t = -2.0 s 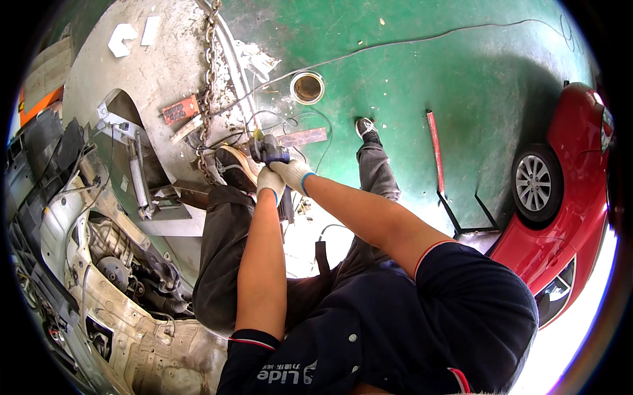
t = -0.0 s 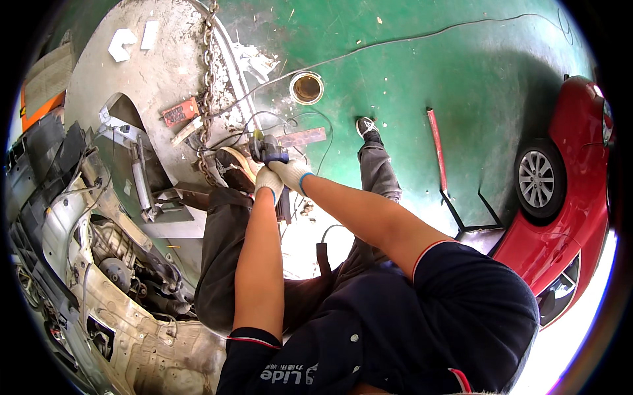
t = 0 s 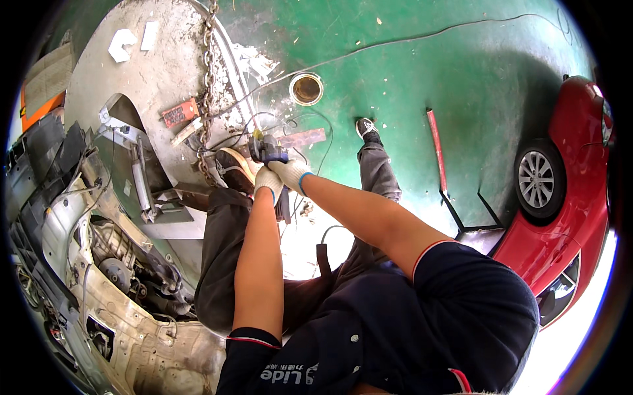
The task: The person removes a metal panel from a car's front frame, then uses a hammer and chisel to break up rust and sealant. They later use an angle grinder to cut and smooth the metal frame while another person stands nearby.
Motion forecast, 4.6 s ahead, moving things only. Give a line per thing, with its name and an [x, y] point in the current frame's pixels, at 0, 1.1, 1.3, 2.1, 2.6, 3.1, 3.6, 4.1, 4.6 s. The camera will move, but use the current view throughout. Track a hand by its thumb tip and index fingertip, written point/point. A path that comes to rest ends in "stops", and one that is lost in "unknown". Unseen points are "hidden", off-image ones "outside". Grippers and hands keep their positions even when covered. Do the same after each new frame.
blue angle grinder: [268, 150] [271, 157] [269, 154] [273, 163] [270, 156] stops

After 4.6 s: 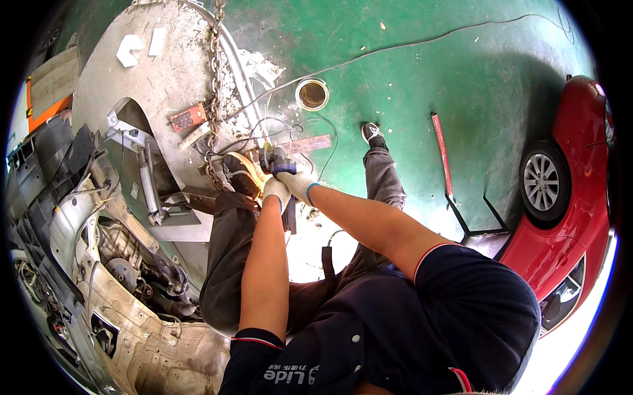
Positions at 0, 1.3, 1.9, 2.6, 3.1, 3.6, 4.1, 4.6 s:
blue angle grinder: [278, 162] [278, 162] [279, 163] [279, 163] [280, 165] [298, 178] [320, 148] [312, 133]
left hand: [283, 190]/[285, 187] [285, 185]/[288, 183] [291, 187]/[287, 185] [288, 187]/[288, 188] [290, 187]/[288, 185] [308, 194]/[303, 198] [325, 142]/[328, 144] [310, 108]/[318, 115]
right hand: [277, 173]/[283, 183] [277, 174]/[283, 183] [278, 174]/[285, 184] [278, 175]/[285, 185] [281, 177]/[288, 186] [298, 186]/[301, 198] [331, 216]/[330, 174] [327, 230]/[320, 186]

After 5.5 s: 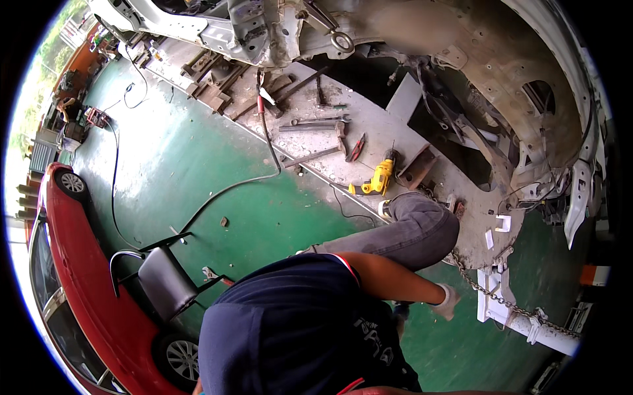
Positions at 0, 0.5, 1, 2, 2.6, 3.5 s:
blue angle grinder: [401, 314] [389, 336] [379, 352] [505, 270] [497, 265] [496, 253]
left hand: [447, 316]/[445, 306] [434, 309]/[437, 298] [459, 272]/[463, 262] [478, 240]/[480, 233] [476, 234]/[479, 227] [466, 257]/[462, 244]
right hand: [398, 316]/[397, 322] [371, 324]/[368, 327] [339, 316]/[332, 318] [458, 253]/[452, 251] [444, 263]/[439, 263] [399, 249]/[398, 249]

